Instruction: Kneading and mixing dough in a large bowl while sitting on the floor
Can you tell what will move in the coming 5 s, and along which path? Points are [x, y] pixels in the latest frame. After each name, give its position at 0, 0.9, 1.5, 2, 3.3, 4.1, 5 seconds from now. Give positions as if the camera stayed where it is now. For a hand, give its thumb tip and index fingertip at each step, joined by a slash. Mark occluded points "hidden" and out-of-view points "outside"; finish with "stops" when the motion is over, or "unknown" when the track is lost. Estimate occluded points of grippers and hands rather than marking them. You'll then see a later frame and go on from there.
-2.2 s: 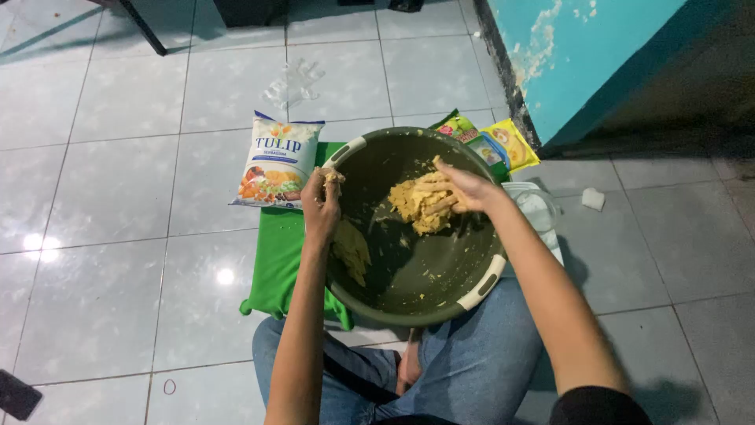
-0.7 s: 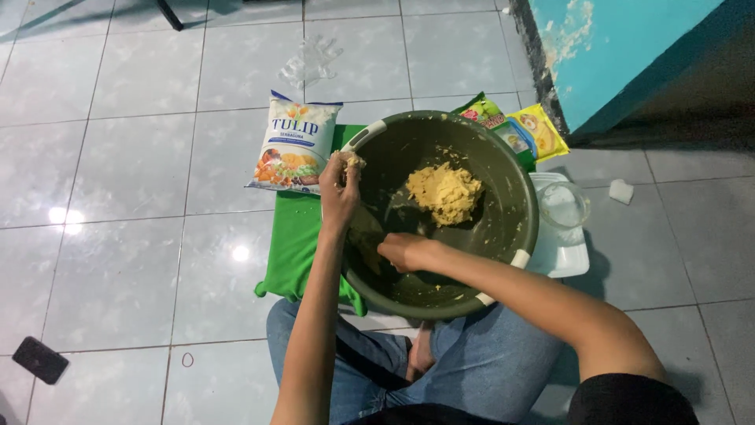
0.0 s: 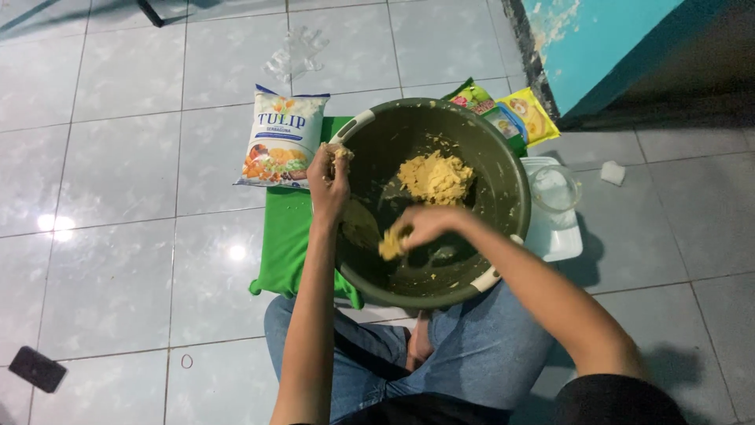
left hand: [339, 150]/[345, 158] [340, 150]/[345, 160] [343, 150]/[348, 160] [343, 150]/[349, 161] [345, 152]/[350, 160] stops
right hand: [406, 249]/[398, 251] [459, 154]/[458, 143] [459, 140]/[464, 146] [427, 233]/[435, 188] [439, 216]/[419, 186] [383, 253]/[399, 245] [447, 189]/[455, 177]

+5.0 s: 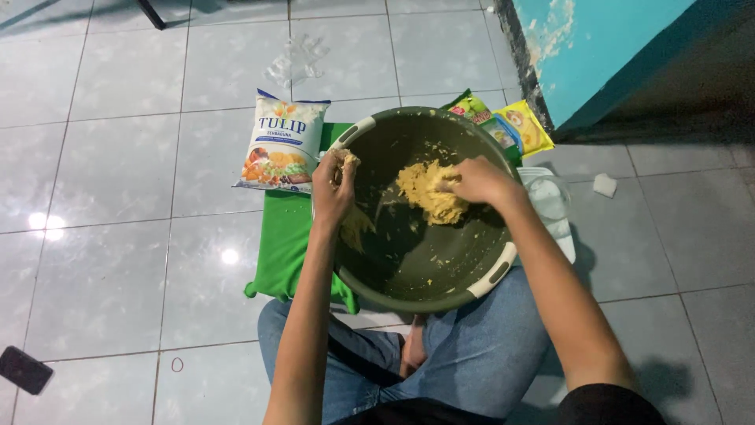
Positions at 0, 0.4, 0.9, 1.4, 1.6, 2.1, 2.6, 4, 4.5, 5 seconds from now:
right hand: [444, 194]/[451, 183] [382, 204]/[368, 209] [365, 259]/[374, 248] [442, 181]/[453, 145] [449, 223]/[448, 202] [456, 165]/[458, 151] [430, 184]/[438, 178] [465, 135]/[455, 137] [445, 161]/[450, 147] [425, 172]/[429, 136]

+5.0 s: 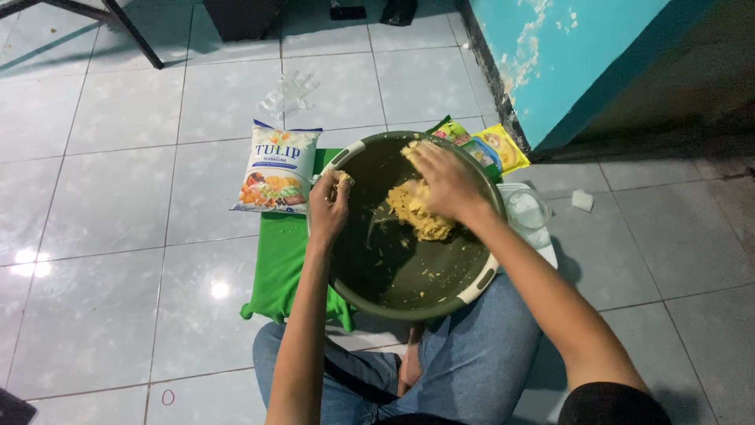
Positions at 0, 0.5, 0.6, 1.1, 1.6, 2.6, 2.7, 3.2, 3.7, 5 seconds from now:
lump of yellow dough: [420, 210] [418, 211] [421, 212] [425, 210] [426, 214] [424, 215] [427, 214] [426, 214] [424, 212] [434, 221]
left hand: [345, 177]/[348, 183] [345, 177]/[348, 183] [346, 177]/[348, 184] [345, 177]/[347, 184] [348, 178]/[350, 185] [365, 186]/[367, 185] [368, 188]/[368, 185] [364, 186]/[363, 180] [363, 186]/[358, 177] [365, 184]/[358, 175]
right hand: [410, 189]/[411, 157] [421, 246]/[415, 203] [432, 227]/[426, 207] [413, 181]/[421, 174] [404, 182]/[408, 165] [403, 211]/[410, 188] [415, 182]/[423, 156] [403, 176]/[398, 202] [432, 231]/[407, 209] [434, 229]/[434, 201]

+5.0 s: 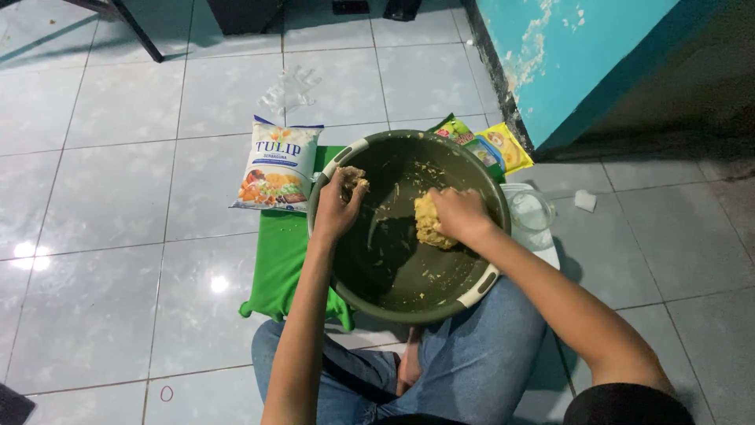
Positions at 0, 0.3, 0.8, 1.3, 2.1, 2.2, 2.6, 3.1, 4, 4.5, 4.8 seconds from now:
lump of yellow dough: [434, 220] [435, 218] [432, 217] [427, 216] [424, 209] [421, 212] [432, 213] [425, 207] [424, 226] [424, 236] [420, 239]
left hand: [366, 183]/[359, 173] [367, 181]/[361, 174] [369, 182]/[364, 176] [370, 185]/[363, 176] [361, 178]/[358, 172] [362, 179]/[359, 173] [368, 182]/[363, 175] [368, 186]/[365, 177] [359, 188]/[358, 181] [372, 153]/[364, 154] [391, 158]/[385, 150]
right hand: [434, 228]/[434, 200] [449, 210]/[451, 210] [452, 225]/[456, 219] [426, 238]/[409, 203] [407, 221]/[400, 194] [424, 233]/[419, 208] [426, 215]/[424, 206] [405, 221]/[395, 205] [414, 229]/[403, 195] [417, 217]/[397, 202] [425, 251]/[398, 223]

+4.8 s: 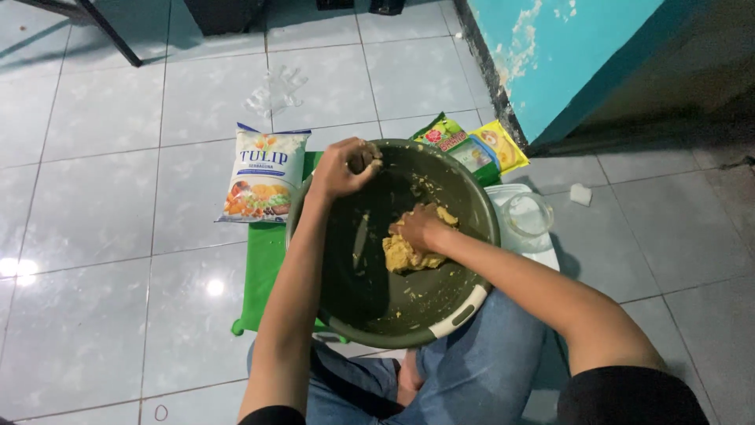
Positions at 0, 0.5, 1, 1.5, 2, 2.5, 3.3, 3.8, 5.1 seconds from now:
left hand: [381, 165]/[375, 156] [364, 157]/[360, 147] [368, 154]/[365, 138] [370, 155]/[367, 137] [366, 152]/[364, 129] [361, 153]/[358, 130] [370, 157]/[364, 136] stops
right hand: [419, 256]/[391, 227] [389, 217]/[386, 185] [424, 260]/[425, 248] [421, 254]/[392, 227] [408, 226]/[393, 229] [399, 214]/[393, 202] [417, 231]/[409, 223] [415, 216]/[413, 219] [426, 229]/[412, 226]

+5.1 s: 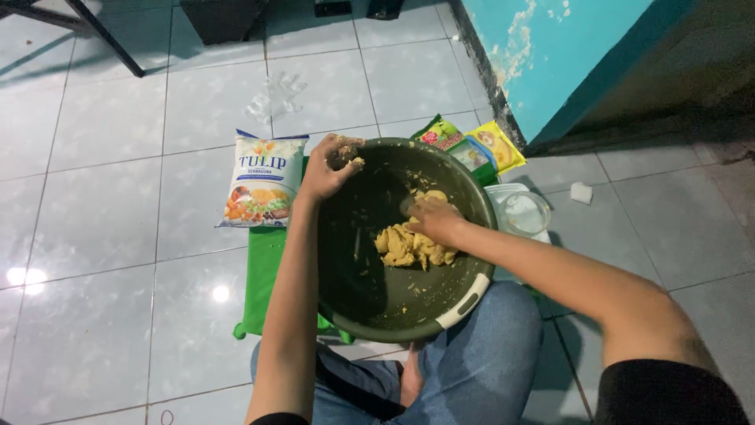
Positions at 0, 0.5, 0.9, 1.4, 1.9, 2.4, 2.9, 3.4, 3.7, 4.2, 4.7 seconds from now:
lump of yellow dough: [416, 237] [415, 239] [406, 224] [429, 230] [416, 240] [424, 229] [427, 232] [428, 239] [429, 246] [426, 254] [420, 265]
left hand: [363, 160]/[357, 146] [367, 161]/[356, 153] [366, 161]/[356, 151] [368, 162]/[362, 146] [367, 160]/[358, 151] [367, 161]/[356, 152] [368, 164]/[360, 148] [366, 167]/[362, 151] [348, 157]/[343, 148] [323, 151]/[322, 133] [310, 145]/[308, 126]
right hand: [425, 232]/[411, 230] [411, 229]/[402, 228] [386, 208]/[388, 201] [461, 245]/[414, 225] [389, 222]/[379, 203] [386, 237]/[379, 219] [411, 204]/[415, 186] [392, 220]/[421, 216] [394, 221]/[425, 221] [404, 212]/[416, 222] [403, 223]/[408, 240]

